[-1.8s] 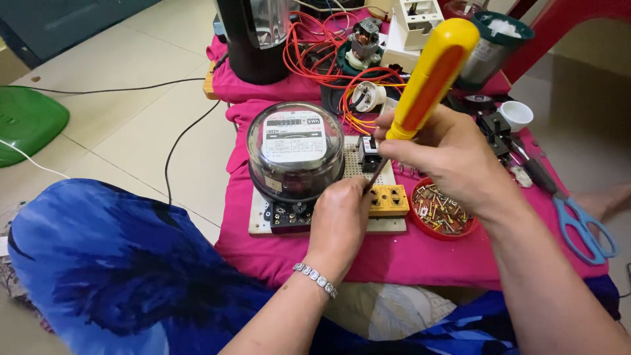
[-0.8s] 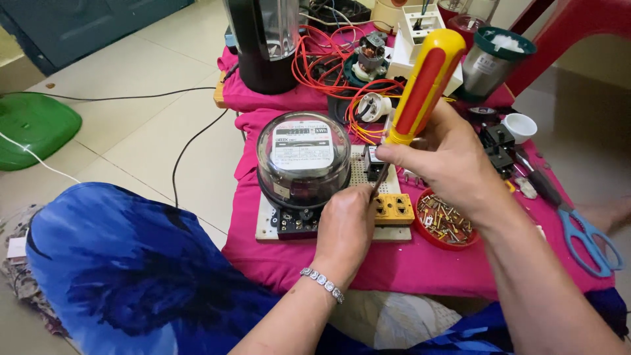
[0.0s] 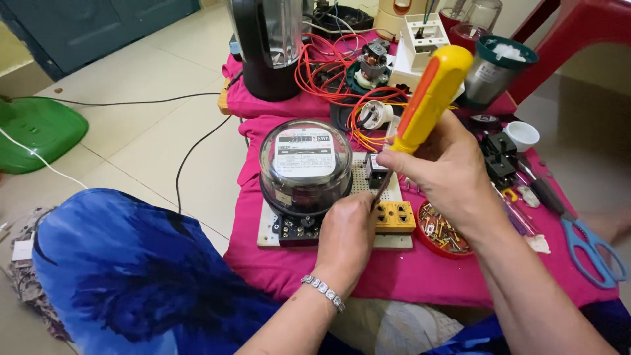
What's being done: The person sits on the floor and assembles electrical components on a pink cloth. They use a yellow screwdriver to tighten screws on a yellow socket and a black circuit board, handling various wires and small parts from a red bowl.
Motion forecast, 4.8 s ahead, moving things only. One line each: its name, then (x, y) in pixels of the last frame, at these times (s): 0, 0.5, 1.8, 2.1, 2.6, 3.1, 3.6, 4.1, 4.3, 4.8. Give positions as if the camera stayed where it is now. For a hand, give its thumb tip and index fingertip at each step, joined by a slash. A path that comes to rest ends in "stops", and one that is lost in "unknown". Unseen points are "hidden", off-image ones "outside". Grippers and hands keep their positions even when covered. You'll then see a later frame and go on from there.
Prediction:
yellow and red screwdriver: (417, 118) (408, 120) (405, 121) (406, 118) (445, 120) (492, 137) (497, 172) (469, 163) stops
left hand: (371, 216)/(374, 207) (371, 215)/(371, 208) (368, 216)/(372, 208) (370, 215)/(374, 208) (380, 234)/(371, 193) (402, 243)/(395, 197) (396, 234)/(399, 197) (396, 237)/(404, 205) (399, 248)/(395, 203) (401, 251)/(395, 203)
right hand: (385, 163)/(398, 128) (380, 167)/(384, 129) (384, 170)/(377, 128) (380, 164)/(375, 144) (410, 153)/(406, 128) (481, 152)/(482, 159) (497, 187)/(512, 175) (483, 186)/(481, 163) (478, 180)/(485, 156) (399, 237)/(401, 200)

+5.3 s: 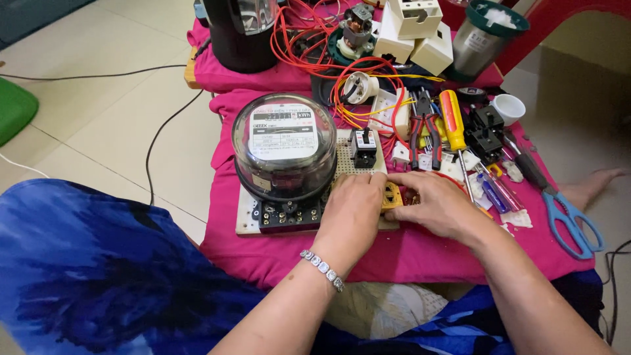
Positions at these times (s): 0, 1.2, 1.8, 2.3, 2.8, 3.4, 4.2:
board with electric meter and yellow socket: (314, 172) (314, 172) (318, 172) (318, 176) (310, 163) (301, 156) (258, 128)
left hand: (374, 201)/(382, 188) (379, 175)/(386, 148) (235, 174)/(243, 183) (233, 163)/(243, 186) (224, 171)/(242, 187) (216, 157)/(240, 167) (172, 126)/(193, 144)
right hand: (393, 217)/(387, 180) (402, 188)/(403, 172) (381, 170)/(388, 170) (369, 179)/(387, 175) (364, 160)/(386, 141) (362, 155)/(389, 129) (302, 126)/(318, 115)

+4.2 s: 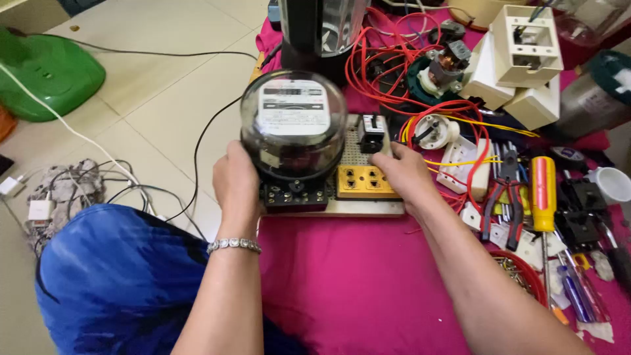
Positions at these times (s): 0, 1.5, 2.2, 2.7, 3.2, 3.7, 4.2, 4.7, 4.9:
board with electric meter and yellow socket: (320, 156) (326, 149) (329, 150) (332, 150) (330, 150) (332, 152) (330, 150) (332, 154) (332, 156)
left hand: (237, 144)/(251, 159) (252, 138)/(265, 154) (251, 145)/(266, 145) (249, 155)/(259, 152) (262, 162)/(258, 156) (264, 164)/(259, 155) (261, 166)/(259, 155) (287, 162)/(261, 152) (287, 160)/(262, 151)
right hand: (366, 159)/(382, 146) (363, 176)/(398, 156) (359, 199)/(384, 148) (364, 199)/(400, 142) (369, 214)/(395, 155) (372, 213)/(397, 157) (374, 215)/(395, 159) (378, 220)/(391, 165) (377, 221)/(390, 167)

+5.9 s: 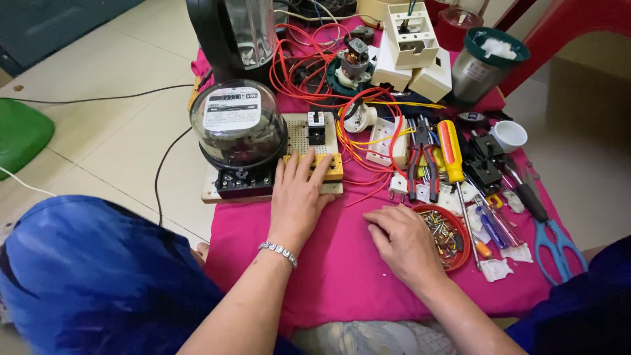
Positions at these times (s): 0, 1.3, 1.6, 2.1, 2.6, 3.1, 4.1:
red bowl of screws: (442, 238) (421, 232) (375, 220) (373, 228) stops
red and black pliers: (422, 158) (422, 158) (422, 158) (422, 158) (427, 148) (426, 173) (401, 192)
left hand: (332, 199)/(330, 155) (397, 236)/(386, 221) (348, 218)/(346, 198) (355, 215)/(347, 196) (359, 215)/(352, 195) stops
right hand: (372, 229)/(366, 219) (454, 223)/(457, 226) (406, 228)/(407, 224) (465, 196)/(473, 199) (430, 180)/(447, 188) (454, 193)/(451, 199) (423, 184)/(427, 183)

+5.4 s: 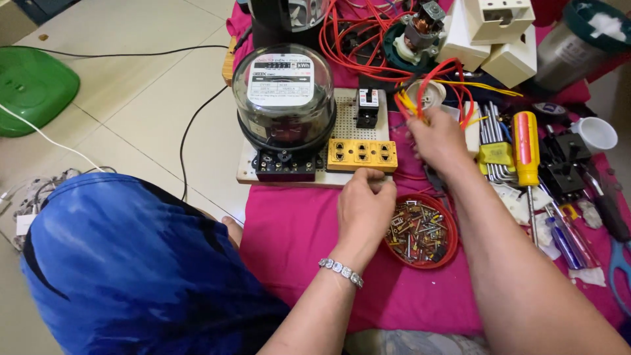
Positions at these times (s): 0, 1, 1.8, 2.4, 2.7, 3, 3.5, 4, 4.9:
yellow and red screwdriver: (527, 168) (527, 168) (527, 168) (527, 168) (527, 168) (527, 168) (527, 168) (527, 168) (543, 170)
bundle of red and yellow wires: (434, 97) (412, 121) (421, 130) (422, 130) (419, 130) (415, 129) (429, 122) (440, 121) (446, 120)
left hand: (391, 185)/(385, 179) (396, 184)/(389, 178) (386, 165)/(377, 169) (383, 170)/(378, 165) (381, 172)/(375, 166) (378, 173)/(374, 167) (380, 173)/(373, 168) (379, 172)/(375, 170) (408, 203)/(399, 191)
right hand: (411, 125)/(411, 128) (371, 153)/(384, 122) (418, 181)/(411, 170) (481, 153)/(476, 149) (485, 154)/(484, 156) (442, 156)/(466, 169) (482, 125)/(485, 132) (500, 110)/(502, 116) (531, 216)/(540, 212)

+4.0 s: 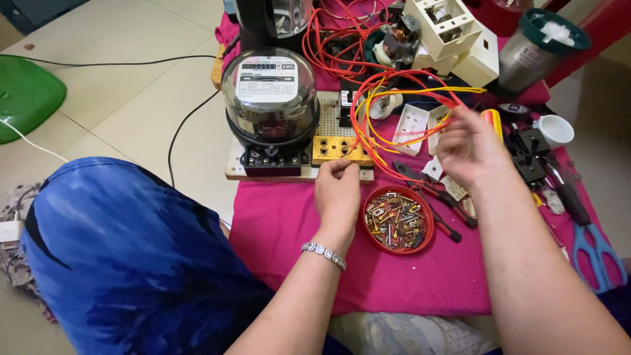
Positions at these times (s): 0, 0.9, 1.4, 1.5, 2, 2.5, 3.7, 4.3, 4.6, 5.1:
yellow and red screwdriver: (494, 124) (497, 158) outside outside (592, 220) hidden hidden (590, 258) stops
left hand: (352, 168)/(350, 166) (381, 195)/(373, 186) (381, 197)/(372, 182) (381, 197)/(372, 182) (381, 197)/(371, 180) (380, 197)/(371, 179) (361, 204)/(361, 192) (374, 187)/(365, 184) (400, 194)/(395, 185) (405, 193)/(402, 184)
right hand: (459, 106)/(462, 112) (496, 204)/(504, 200) (558, 167)/(564, 164) (571, 166)/(571, 164) (594, 206)/(584, 179) (590, 181)/(578, 172) (527, 187)/(525, 184) (518, 186)/(514, 184) (527, 166)/(557, 162) (531, 166)/(557, 168)

